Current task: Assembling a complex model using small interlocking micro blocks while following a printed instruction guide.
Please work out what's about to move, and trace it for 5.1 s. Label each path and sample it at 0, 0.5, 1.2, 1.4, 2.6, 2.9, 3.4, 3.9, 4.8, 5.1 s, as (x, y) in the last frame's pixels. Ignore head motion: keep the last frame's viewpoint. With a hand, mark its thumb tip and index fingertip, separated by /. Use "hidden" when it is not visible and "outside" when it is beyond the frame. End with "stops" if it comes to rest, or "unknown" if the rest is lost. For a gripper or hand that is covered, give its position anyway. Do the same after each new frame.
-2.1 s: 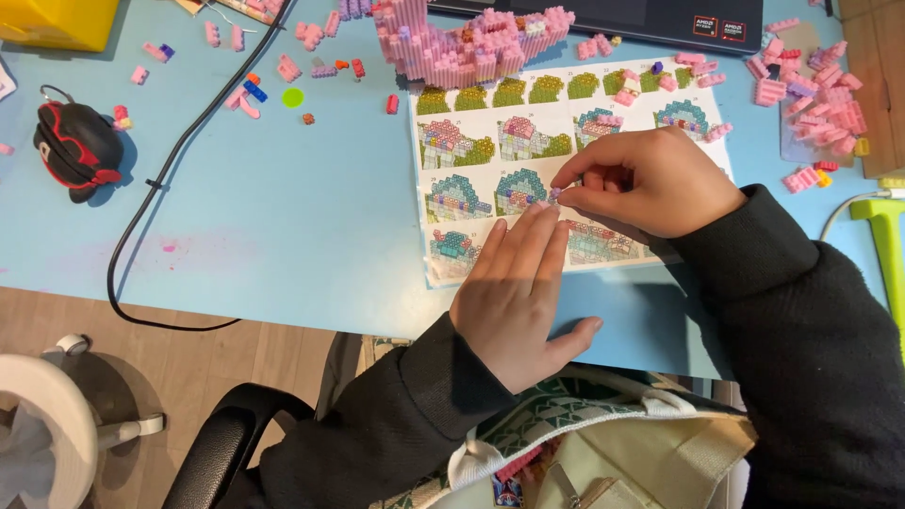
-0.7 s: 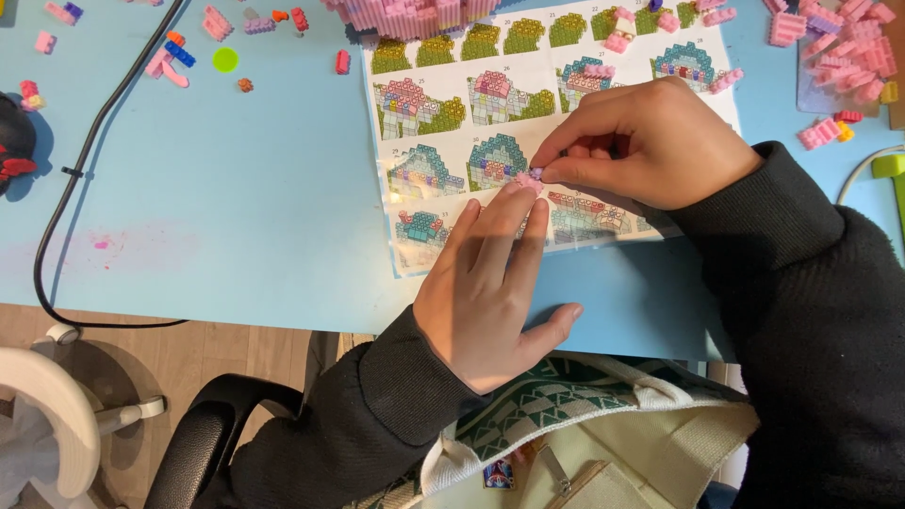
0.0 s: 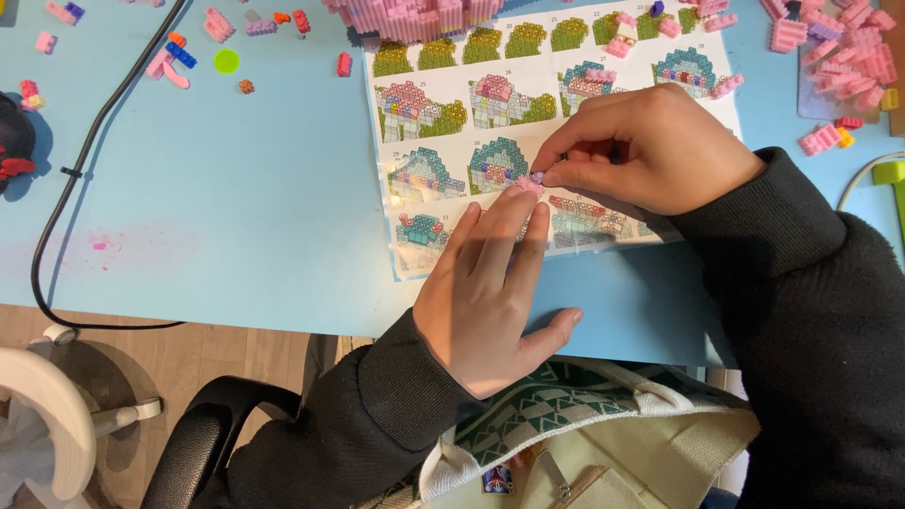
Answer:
small pink block cluster: (529, 185) (528, 185) (533, 180) (533, 180) (530, 189) (529, 189) (528, 189) (521, 191) (510, 169) (503, 151)
tiny lavender block: (537, 178) (535, 178) hidden hidden (533, 180) (534, 179) (537, 179) (523, 160) (538, 174) (526, 160)
left hand: (581, 311)/(547, 207) (580, 311)/(546, 208) (575, 307)/(548, 205) (575, 307)/(547, 207) (568, 294)/(543, 213) (564, 292)/(541, 213) (562, 281)/(542, 212) (523, 216)/(497, 170) (499, 188)/(513, 141) (494, 173)/(505, 123)
right hand: (553, 177)/(538, 166) (553, 172)/(538, 162) (556, 172)/(541, 162) (553, 175)/(542, 166) (546, 181)/(537, 170) (549, 176)/(536, 168) (556, 176)/(550, 171) (536, 168)/(525, 143) (550, 179)/(536, 163) (535, 164)/(526, 156)

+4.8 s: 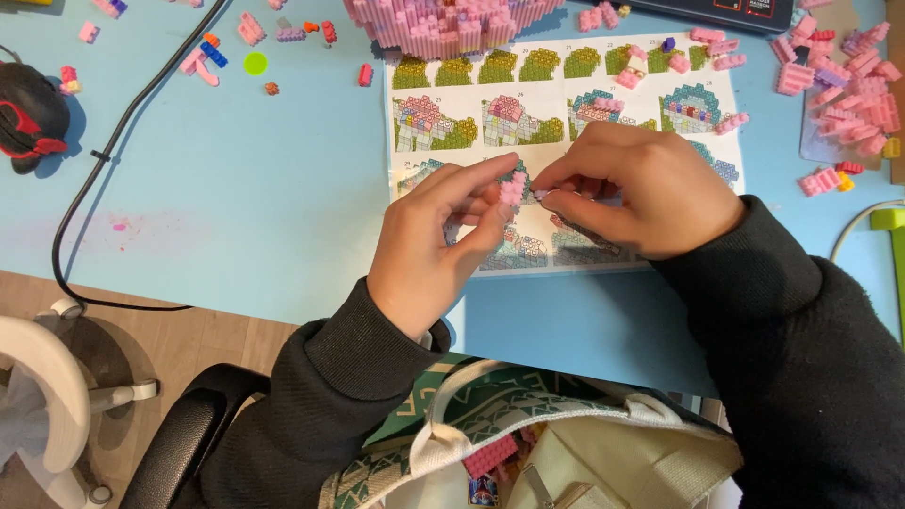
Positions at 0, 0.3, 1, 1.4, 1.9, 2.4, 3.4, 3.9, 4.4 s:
small pink block cluster: (512, 189) (506, 172) (506, 162) (512, 165) (506, 167) (507, 168) (508, 169) (508, 169) (518, 170)
tiny lavender block: (540, 195) (528, 182) (519, 165) (528, 165) (524, 171) (523, 171) (524, 171) (524, 171) (533, 173)
left hand: (500, 207)/(518, 163) (496, 192)/(511, 145) (507, 176)/(512, 143) (513, 186)/(509, 147) (512, 191)/(503, 148) (504, 189)/(506, 148) (506, 191)/(510, 151) (505, 192)/(510, 151) (509, 194)/(512, 160)
right hand: (551, 201)/(539, 184) (536, 187)/(528, 178) (531, 174)/(517, 164) (540, 170)/(522, 166) (542, 173)/(523, 166) (540, 172)/(518, 163) (540, 172)/(519, 167) (541, 174)/(518, 169) (547, 178)/(528, 167)

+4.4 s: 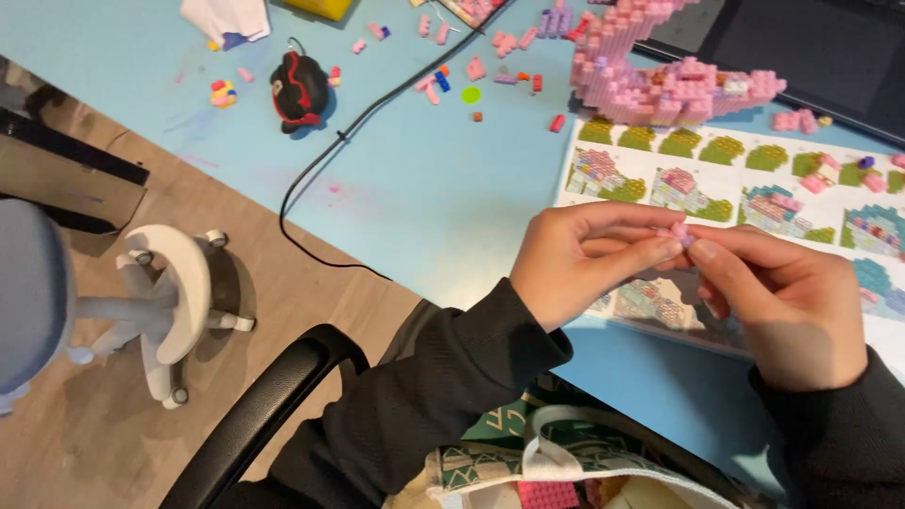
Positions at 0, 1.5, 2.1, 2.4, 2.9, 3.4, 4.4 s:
small pink block cluster: (679, 233) (736, 240) (737, 245) (757, 228) (832, 56) (806, 116) (781, 135)
tiny lavender block: (687, 240) hidden hidden hidden (842, 40) (816, 104) hidden
large pink crescent block model: (662, 89) (662, 89) (662, 89) (662, 89) (662, 89) (656, 82) (656, 118)
left hand: (675, 250)/(683, 222) (558, 207)/(558, 192) (435, 201)/(433, 195) (499, 139)/(496, 116) (648, 78)/outside (619, 126)/(651, 5) (612, 147)/(616, 65)
right hand: (701, 248)/(683, 234) (756, 235)/(752, 234) (748, 262)/(752, 231) (764, 241)/(777, 219) (850, 72)/(859, 51) (821, 130)/(829, 113) (786, 150)/(795, 129)

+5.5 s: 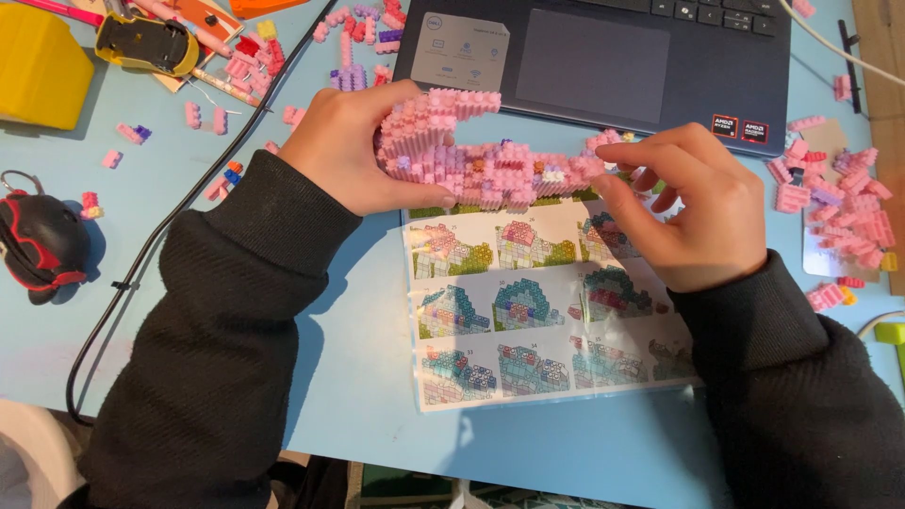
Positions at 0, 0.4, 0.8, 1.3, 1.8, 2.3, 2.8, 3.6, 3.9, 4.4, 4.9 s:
small pink block cluster: (590, 167) (591, 166) (587, 170) hidden hidden hidden (637, 158) (658, 156) (665, 161) (666, 162) (657, 151)
tiny lavender block: hidden hidden hidden hidden hidden (593, 172) (639, 157) (658, 155) (664, 161) (662, 157) (658, 145)
large pink crescent block model: (477, 170) (477, 169) (473, 169) (472, 170) (474, 173) (477, 168) (493, 152) (504, 149) stops
left hand: (449, 201)/(429, 108) (446, 200)/(426, 106) (443, 200)/(425, 99) (445, 201)/(424, 116) (445, 202)/(420, 130) (439, 196)/(439, 150) (457, 201)/(442, 165) (458, 239)/(458, 176) (483, 202)/(469, 186) (476, 206)/(462, 177) (490, 205)/(462, 163)
right hand: (602, 175)/(602, 161) (606, 174)/(605, 159) (605, 174)/(592, 153) (584, 189)/(588, 165) (590, 179)/(597, 158) (599, 186)/(601, 151) (636, 169)/(597, 136) (657, 168)/(616, 127) (664, 173)/(629, 118) (646, 175)/(619, 122) (653, 154)/(615, 188)

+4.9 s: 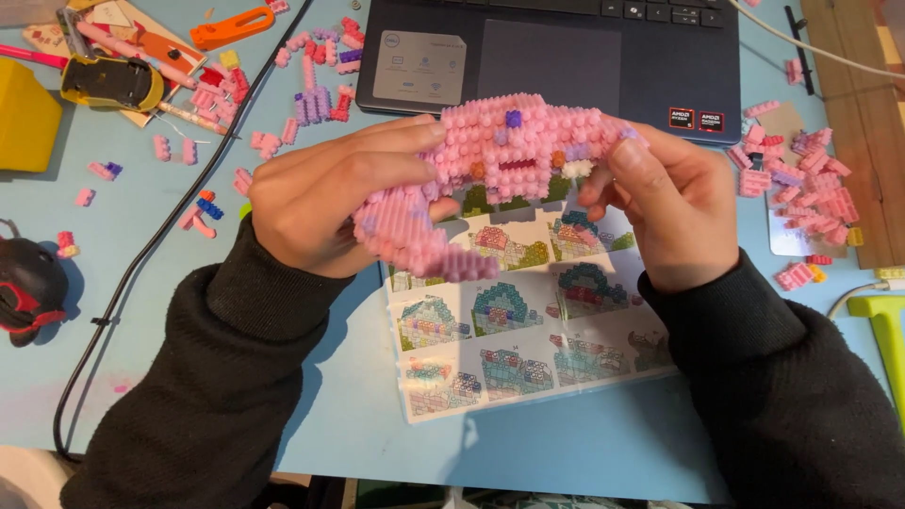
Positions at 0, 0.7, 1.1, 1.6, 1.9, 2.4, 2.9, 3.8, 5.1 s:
small pink block cluster: (628, 141) (534, 125) (532, 161) (530, 162) (532, 159) (533, 162) (531, 166) (531, 166) hidden
tiny lavender block: (629, 136) (533, 112) (530, 151) (525, 150) (523, 150) (520, 150) (518, 151) hidden hidden
large pink crescent block model: (478, 153) (422, 149) (426, 172) (425, 172) (423, 168) (420, 174) (415, 177) (415, 177) hidden
canvas tote bag of blocks: (523, 499) (523, 499) (523, 499) (523, 499) (523, 499) (523, 499) (523, 499) (523, 499) outside
left hand: (466, 207)/(434, 168) (400, 186)/(364, 118) (409, 201)/(379, 141) (400, 204)/(386, 104) (399, 204)/(388, 98) (383, 199)/(365, 82) (298, 161)/(243, 61) (401, 417)/(389, 371) outside
right hand: (621, 145)/(588, 180) (719, 104)/(693, 88) (722, 104)/(696, 97) (736, 130)/(721, 119) (729, 172)/(716, 169) (797, 160)/(772, 156) (861, 156)/(840, 148) (828, 500)/(827, 450) outside

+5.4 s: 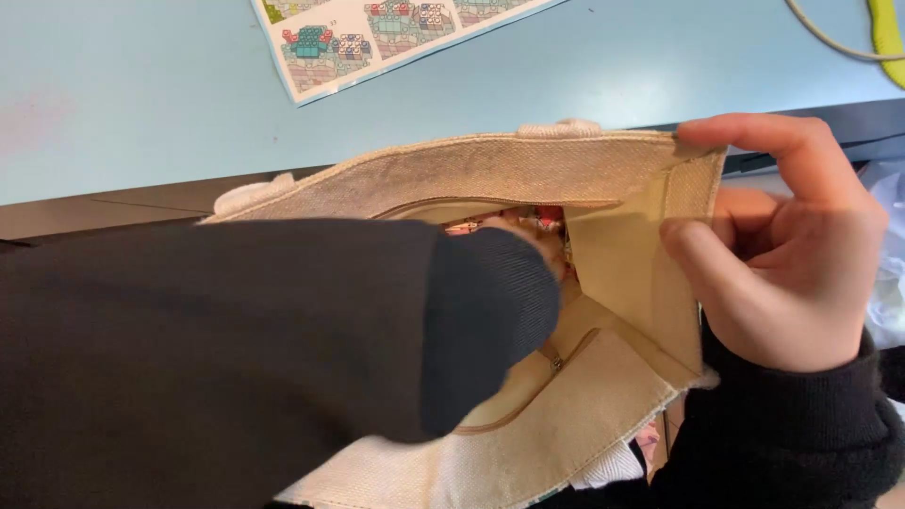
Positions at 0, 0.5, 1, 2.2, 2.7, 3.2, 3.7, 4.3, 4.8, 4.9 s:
canvas tote bag of blocks: (495, 311) (459, 322) (460, 315) (465, 316) (503, 288) (515, 275) (535, 260) (519, 274) (511, 277) (507, 274)
left hand: (436, 316)/(453, 293) (416, 307)/(452, 275) (355, 372)/(336, 351) (376, 329)/(385, 286) (467, 274)/(499, 262) (472, 275)/(490, 269) (540, 284)/(545, 253) (456, 281)/(466, 272) (452, 273)/(458, 262) (452, 275)/(466, 259)
right hand: (688, 231)/(686, 143) (713, 228)/(708, 164) (699, 234)/(704, 183) (680, 225)/(680, 185) (723, 219)/(707, 178) (740, 205)/(724, 159) (740, 197)/(704, 140) (742, 216)/(705, 162) (716, 248)/(698, 183) (669, 296)/(674, 205)

